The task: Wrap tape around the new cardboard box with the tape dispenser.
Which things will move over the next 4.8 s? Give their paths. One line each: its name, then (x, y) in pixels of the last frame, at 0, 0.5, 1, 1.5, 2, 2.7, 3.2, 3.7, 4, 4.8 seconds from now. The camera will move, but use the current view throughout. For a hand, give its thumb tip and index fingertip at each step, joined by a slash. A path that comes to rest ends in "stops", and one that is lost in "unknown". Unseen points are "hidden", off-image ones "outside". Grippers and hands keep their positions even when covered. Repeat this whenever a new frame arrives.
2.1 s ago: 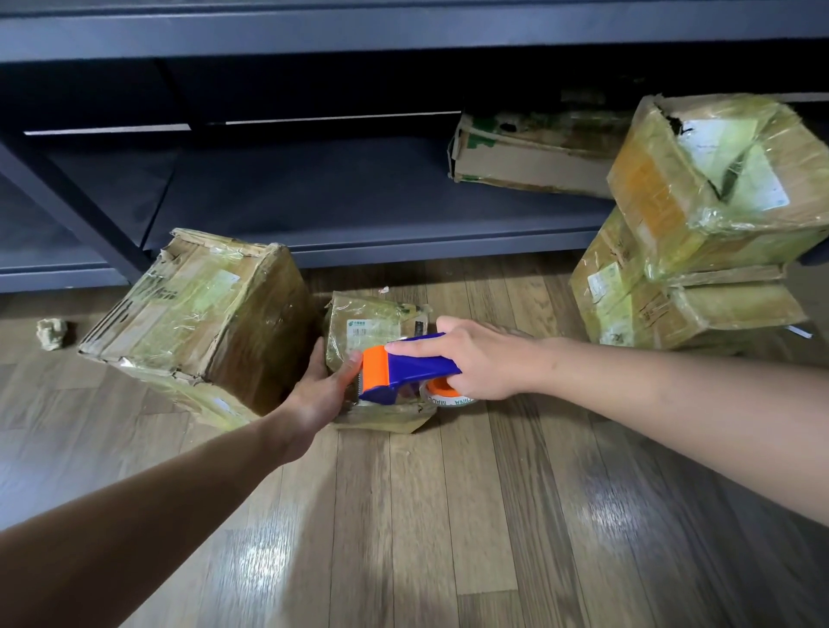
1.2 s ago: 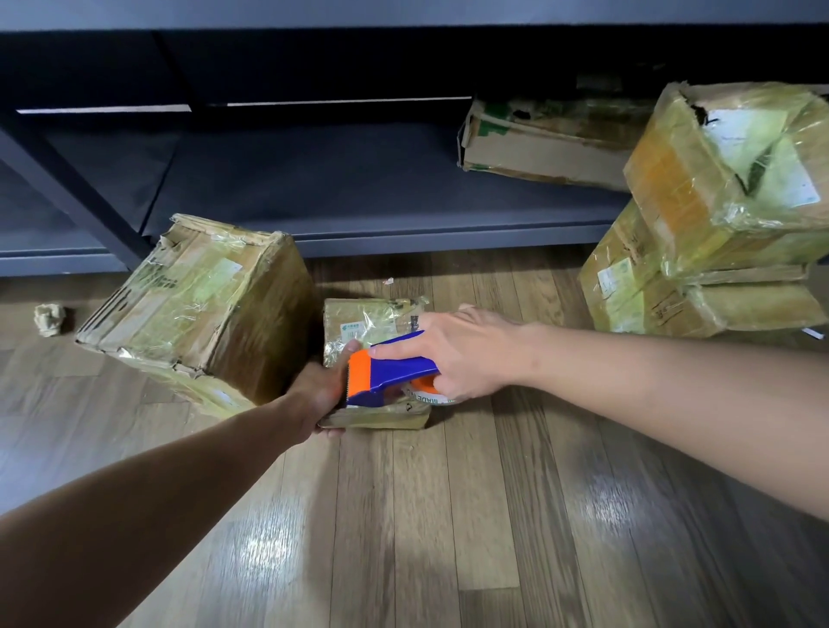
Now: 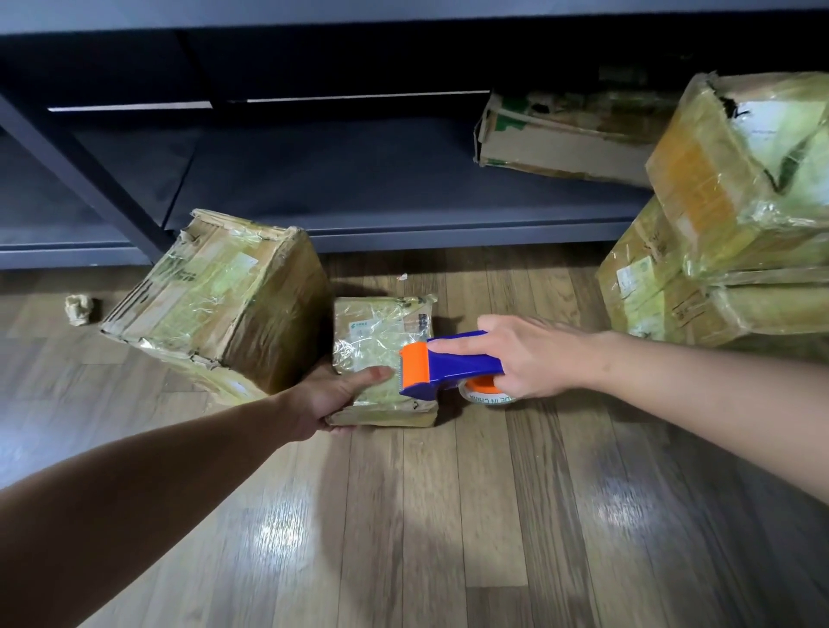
blue and orange tape dispenser: (453, 366) (494, 364) (485, 375) (484, 374) (441, 355) (410, 373) (411, 374) (442, 372) (471, 367) (430, 357)
left hand: (397, 375)/(382, 378) (393, 374)/(377, 376) (451, 432)/(439, 333) (429, 415)/(432, 340) (407, 396)/(391, 327) (408, 418)/(370, 347) (413, 419)/(397, 321) (402, 412)/(394, 323) (395, 413)/(393, 327) (425, 392)/(393, 300)
right hand: (478, 365)/(429, 325) (515, 367)/(467, 328) (504, 383)/(461, 340) (509, 375)/(459, 334) (459, 356)/(409, 309) (431, 355)/(368, 331) (436, 364)/(376, 329) (466, 383)/(409, 329) (506, 367)/(445, 324) (452, 363)/(403, 311)

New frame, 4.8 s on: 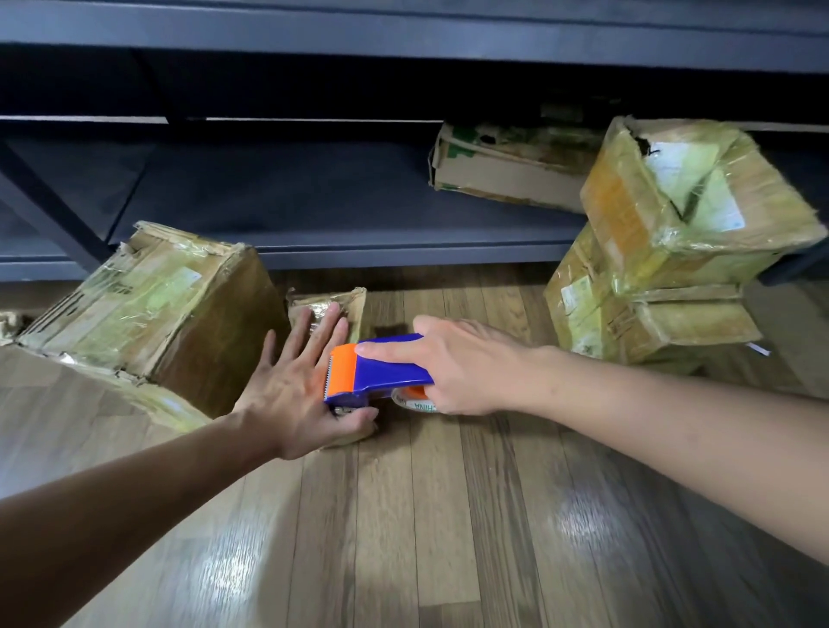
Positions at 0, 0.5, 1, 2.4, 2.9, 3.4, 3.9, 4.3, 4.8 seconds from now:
blue and orange tape dispenser: (380, 372) (423, 375) (413, 379) (401, 381) (384, 386) (386, 389) (415, 391) (406, 391) (406, 391)
small flat taped cardboard box: (329, 359) (333, 364) (335, 361) (341, 379) (333, 380) (332, 382) (325, 386) (319, 385) (319, 384)
left hand: (376, 406)/(346, 316) (377, 410)/(345, 317) (381, 424)/(378, 344) (322, 348)/(295, 327) (331, 362)/(318, 362) (330, 413)/(320, 368) (321, 418)/(312, 371) (372, 447)/(354, 366) (359, 437)/(344, 376)
right hand: (401, 377)/(353, 326) (441, 389)/(400, 330) (434, 389)/(392, 336) (427, 379)/(371, 339) (394, 387)/(352, 344) (401, 394)/(357, 348) (441, 385)/(385, 350) (430, 381)/(374, 349) (436, 384)/(379, 352)

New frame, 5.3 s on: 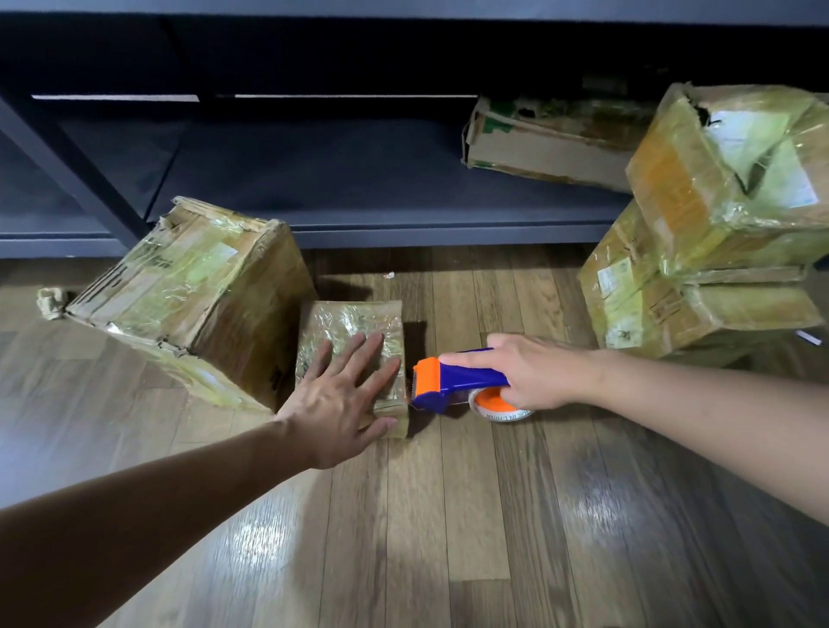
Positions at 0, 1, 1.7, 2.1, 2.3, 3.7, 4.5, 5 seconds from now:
blue and orange tape dispenser: (466, 379) (449, 334) (416, 331) (408, 329) (408, 329) (440, 332) (449, 332) (440, 333)
small flat taped cardboard box: (352, 364) (370, 370) (345, 363) (349, 358) (352, 351) (361, 333) (364, 324) (359, 323)
left hand: (398, 415)/(396, 350) (393, 378)/(371, 325) (366, 379)/(352, 327) (365, 384)/(348, 336) (368, 382)/(354, 329) (411, 381)/(392, 296) (415, 383)/(386, 323) (417, 383)/(391, 302)
right hand: (488, 380)/(436, 344) (487, 337)/(427, 283) (465, 338)/(395, 284) (460, 330)/(383, 284) (456, 328)/(385, 279) (466, 334)/(421, 284) (483, 339)/(437, 290) (467, 337)/(418, 297)

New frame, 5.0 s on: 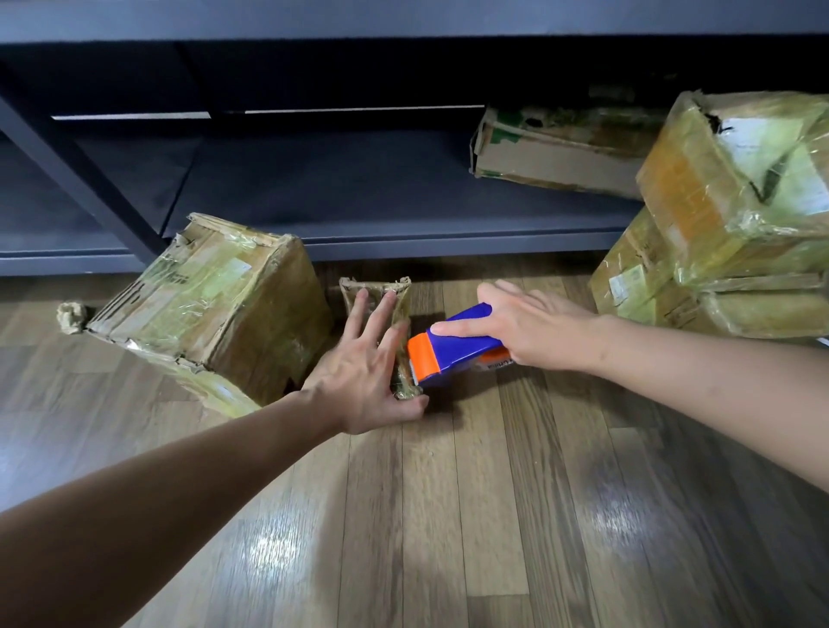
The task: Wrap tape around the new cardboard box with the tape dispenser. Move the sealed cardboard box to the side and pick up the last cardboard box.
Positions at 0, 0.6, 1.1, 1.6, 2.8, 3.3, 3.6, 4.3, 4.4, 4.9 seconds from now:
blue and orange tape dispenser: (455, 346) (431, 342) (451, 348) (481, 391) (484, 399) (496, 397) stops
small flat taped cardboard box: (378, 339) (377, 340) (380, 337) (383, 334) (367, 337) (368, 301) stops
dented cardboard box with torn white label: (741, 185) (741, 185) (741, 185) (741, 185) (741, 185) (741, 185) (741, 185) (700, 191) (654, 194) (462, 322)
left hand: (431, 395)/(404, 314) (445, 401)/(400, 301) (437, 397)/(400, 297) (433, 396)/(407, 381) (402, 400)/(407, 370) (627, 187)/(576, 219) (712, 91)/(649, 129) (710, 141)/(636, 112) (656, 157)/(621, 128) (439, 294)/(458, 299)
right hand: (481, 347)/(432, 309) (437, 322)/(391, 317) (471, 345)/(427, 321) (510, 400)/(483, 375) (521, 391)/(496, 372) (785, 219)/(787, 197) outside outside/(781, 175) (772, 175)/(735, 179) (540, 296)/(517, 296)

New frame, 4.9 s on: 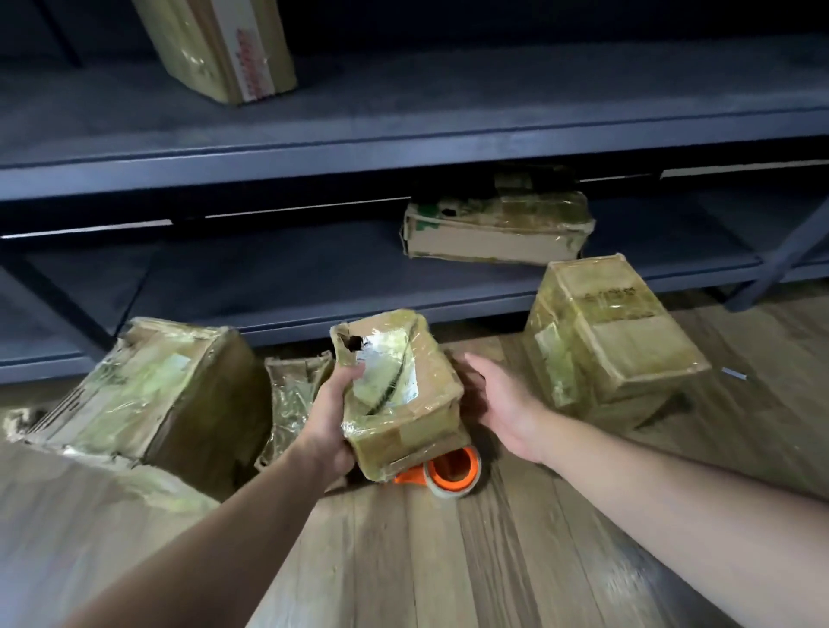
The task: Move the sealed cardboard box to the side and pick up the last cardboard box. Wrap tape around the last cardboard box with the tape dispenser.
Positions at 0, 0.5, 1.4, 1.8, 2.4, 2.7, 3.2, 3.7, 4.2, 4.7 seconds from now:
blue and orange tape dispenser: (435, 470) (438, 470) (428, 342) (395, 371) (393, 385) (384, 393) (376, 398) (377, 395) (382, 387) (391, 387)
small flat taped cardboard box: (293, 408) (230, 420) (238, 433) stops
dented cardboard box with torn white label: (396, 391) (346, 407) (414, 446) (405, 458) stops
left hand: (368, 369)/(391, 371) (319, 387)/(328, 375) (388, 425)/(385, 406) (325, 372)/(341, 387) (338, 378)/(343, 390) (332, 403)/(345, 406) (337, 419)/(348, 421) (334, 417)/(345, 418) (337, 425)/(345, 415) (341, 408)/(352, 401)
right hand: (459, 362)/(440, 363) (451, 457)/(446, 433) (464, 336)/(456, 331) (428, 348)/(421, 349) (422, 368)/(415, 365) (414, 363)/(403, 350) (404, 389)/(392, 359) (410, 376)/(398, 355) (419, 369)/(406, 349) (423, 367)/(418, 346)

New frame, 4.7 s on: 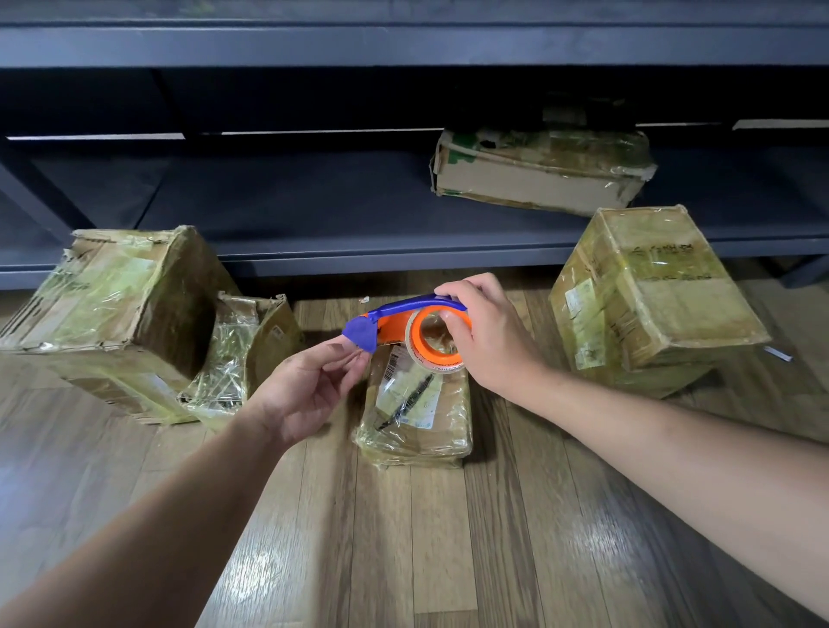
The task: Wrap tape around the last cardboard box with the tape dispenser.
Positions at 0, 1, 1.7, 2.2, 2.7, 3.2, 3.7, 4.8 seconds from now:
blue and orange tape dispenser: (408, 328) (410, 336) (405, 325) (397, 339) (393, 340) (381, 344) (378, 358) (402, 384)
dented cardboard box with torn white label: (414, 401) (414, 401) (414, 401) (414, 401) (414, 401) (414, 401) (414, 401) (437, 415)
left hand: (352, 346)/(365, 340) (357, 354)/(373, 360) (354, 346)/(371, 356) (353, 361)/(364, 357) (350, 373)/(367, 353) (351, 381)/(361, 363) (360, 391)/(366, 378) (453, 469)/(416, 408)
right hand: (445, 310)/(441, 287) (450, 314)/(445, 294) (449, 312)/(440, 290) (431, 340)/(423, 304) (428, 337)/(418, 304) (412, 341)/(395, 316) (408, 353)/(393, 334) (452, 355)/(422, 309)

